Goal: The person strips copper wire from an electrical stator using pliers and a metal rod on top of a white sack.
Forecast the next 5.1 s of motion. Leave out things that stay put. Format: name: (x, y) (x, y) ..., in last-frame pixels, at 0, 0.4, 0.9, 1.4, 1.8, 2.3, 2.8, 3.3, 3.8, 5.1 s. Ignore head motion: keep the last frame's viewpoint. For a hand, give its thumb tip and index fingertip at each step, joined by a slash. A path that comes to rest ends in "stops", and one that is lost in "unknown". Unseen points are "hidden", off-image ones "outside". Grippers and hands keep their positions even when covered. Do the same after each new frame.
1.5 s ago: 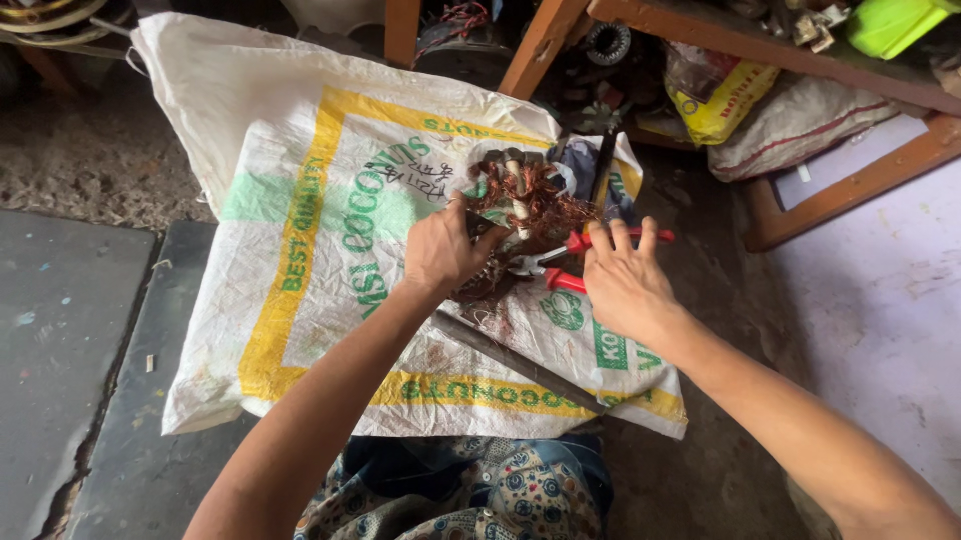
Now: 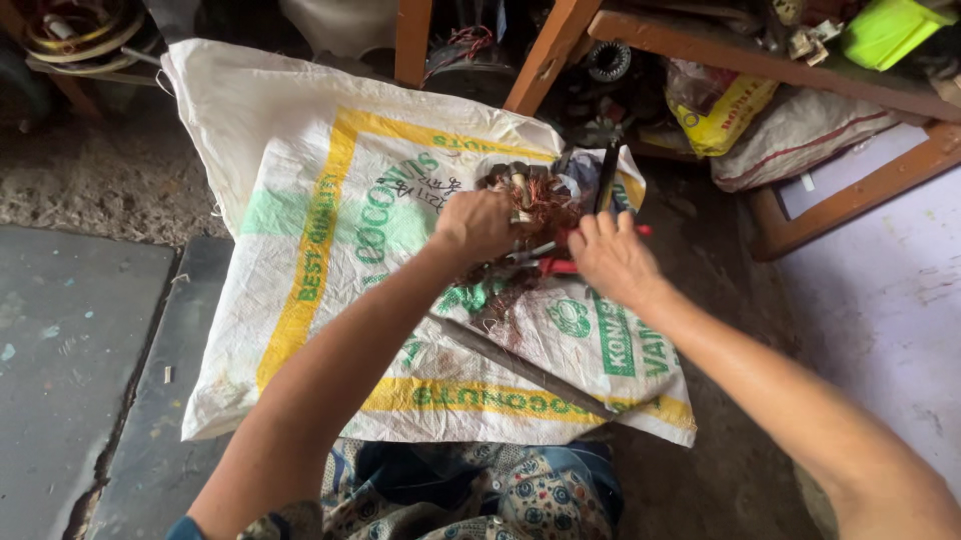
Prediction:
red-handled pliers: (559, 258) (578, 262) (543, 278) (547, 282) (529, 284) (523, 291) (567, 282) (568, 289) (516, 257) (582, 253)
ring-shaped stator with copper windings: (483, 252) (475, 249) (467, 243) (481, 247) (482, 248) (477, 241) (447, 234) (449, 244) (449, 248) (466, 246)
left hand: (529, 220)/(489, 220) (511, 200)/(483, 216) (489, 187)/(475, 203) (516, 199)/(492, 218) (518, 205)/(489, 217) (519, 234)/(491, 221) (455, 209)/(439, 195) (483, 224)/(459, 203) (473, 219)/(442, 204) (455, 216)/(452, 212)
right hand: (591, 251)/(589, 243) (617, 299)/(614, 271) (575, 321)/(580, 295) (568, 319)/(579, 285) (548, 314)/(566, 309) (548, 325)/(548, 326) (567, 322)/(567, 314) (581, 330)/(573, 324) (532, 287)/(532, 287) (583, 280)/(579, 282)

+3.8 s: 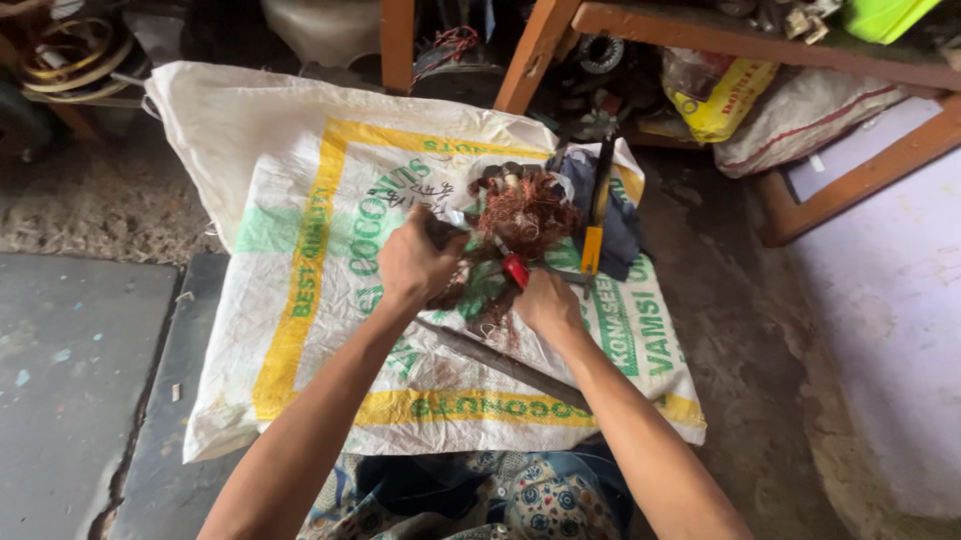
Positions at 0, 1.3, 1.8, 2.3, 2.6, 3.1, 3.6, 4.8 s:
red-handled pliers: (515, 268) (579, 263) (542, 295) (550, 239) (543, 282) (546, 273) (523, 258) (500, 251)
ring-shaped stator with copper windings: (444, 264) (463, 261) (465, 262) (463, 263) (462, 260) (467, 263) (467, 262) (434, 281)
left hand: (466, 235)/(435, 222) (451, 232)/(449, 229) (452, 244)/(447, 228) (447, 248)/(445, 231) (446, 245)/(445, 229) (448, 237)/(448, 231) (452, 229)/(452, 231) (441, 240)/(421, 245)
right hand: (532, 298)/(533, 298) (581, 289)/(577, 291) (551, 334)/(549, 326) (560, 269)/(561, 259) (558, 310)/(563, 301) (555, 290)/(550, 296) (518, 286)/(542, 292) (499, 275)/(517, 291)

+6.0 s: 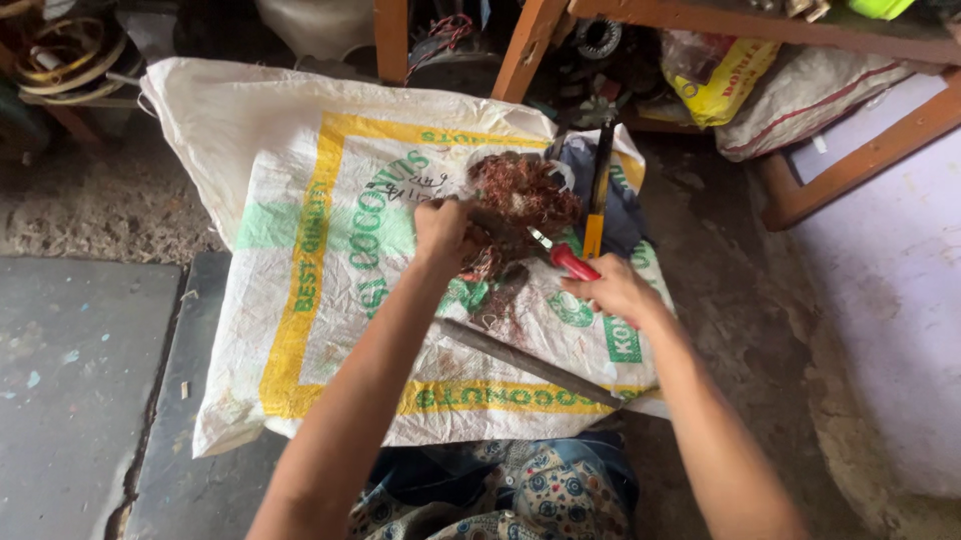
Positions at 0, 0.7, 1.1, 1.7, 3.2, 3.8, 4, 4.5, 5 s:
red-handled pliers: (568, 260) (566, 274) (547, 298) (529, 297) (522, 304) (534, 281) (530, 282) (523, 284) (535, 283)
ring-shaped stator with copper windings: (476, 243) (483, 245) (489, 227) (489, 227) (474, 225) (462, 228) (458, 226) (453, 226) (472, 228)
left hand: (475, 204)/(472, 207) (516, 259)/(478, 226) (522, 222)/(468, 208) (524, 222)/(477, 212) (510, 212)/(466, 210) (492, 211)/(457, 203) (485, 209)/(459, 206) (483, 206)/(459, 205) (506, 213)/(461, 213)
right hand: (561, 289)/(571, 285) (554, 292)/(557, 299) (544, 321)/(558, 316) (516, 298)/(520, 314) (526, 331)/(546, 330) (530, 306)/(552, 307) (529, 309)/(550, 309) (520, 312)/(542, 308) (524, 314)/(549, 312)

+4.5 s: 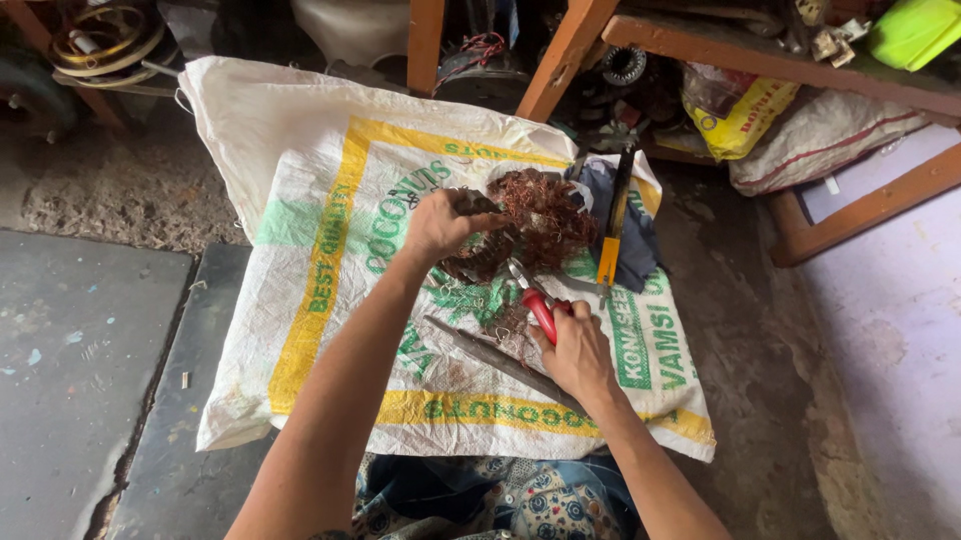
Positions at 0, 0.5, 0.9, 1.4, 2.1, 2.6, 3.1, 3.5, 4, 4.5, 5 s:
red-handled pliers: (538, 301) (548, 301) (542, 315) (545, 314) (557, 275) (578, 254) (566, 270) (555, 265) (572, 258) (557, 271) (568, 272)
ring-shaped stator with copper windings: (473, 240) (492, 243) (492, 244) (484, 246) (500, 245) stops
left hand: (505, 222)/(480, 220) (527, 230)/(481, 228) (528, 240)/(487, 228) (517, 227)/(475, 225) (529, 239)/(485, 231) (525, 229)/(484, 228) stops
right hand: (533, 328)/(555, 326) (537, 331)/(561, 331) (553, 339)/(563, 323) (542, 326)/(553, 326) (555, 262)/(561, 248) (587, 235)/(578, 234) (568, 228)/(560, 249) (565, 226)/(563, 243) (562, 217)/(574, 223) (544, 238)/(562, 242) (555, 235)/(568, 246)

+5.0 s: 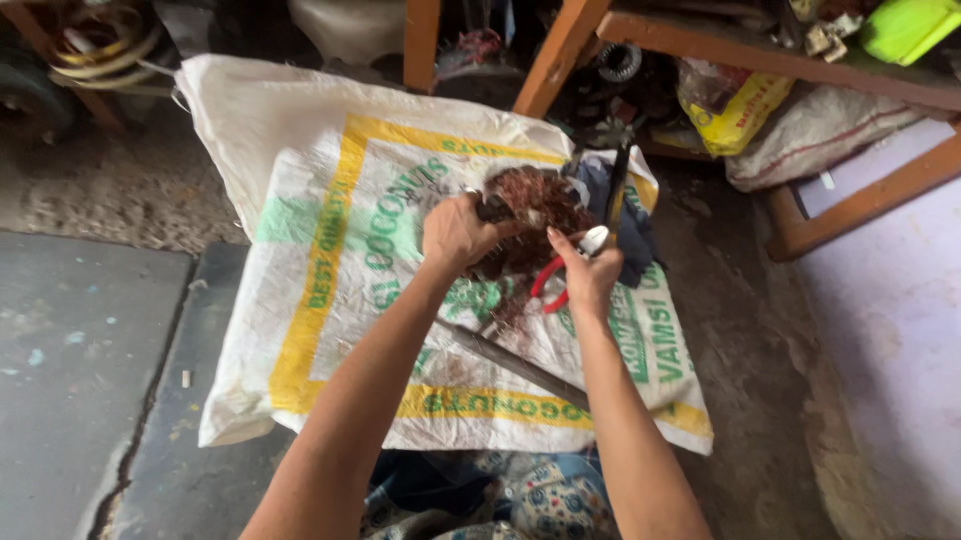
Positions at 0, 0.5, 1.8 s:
red-handled pliers: (565, 266) (565, 241) (545, 299)
right hand: (551, 228)/(564, 240) (550, 262)/(553, 254) (568, 336)/(565, 327)

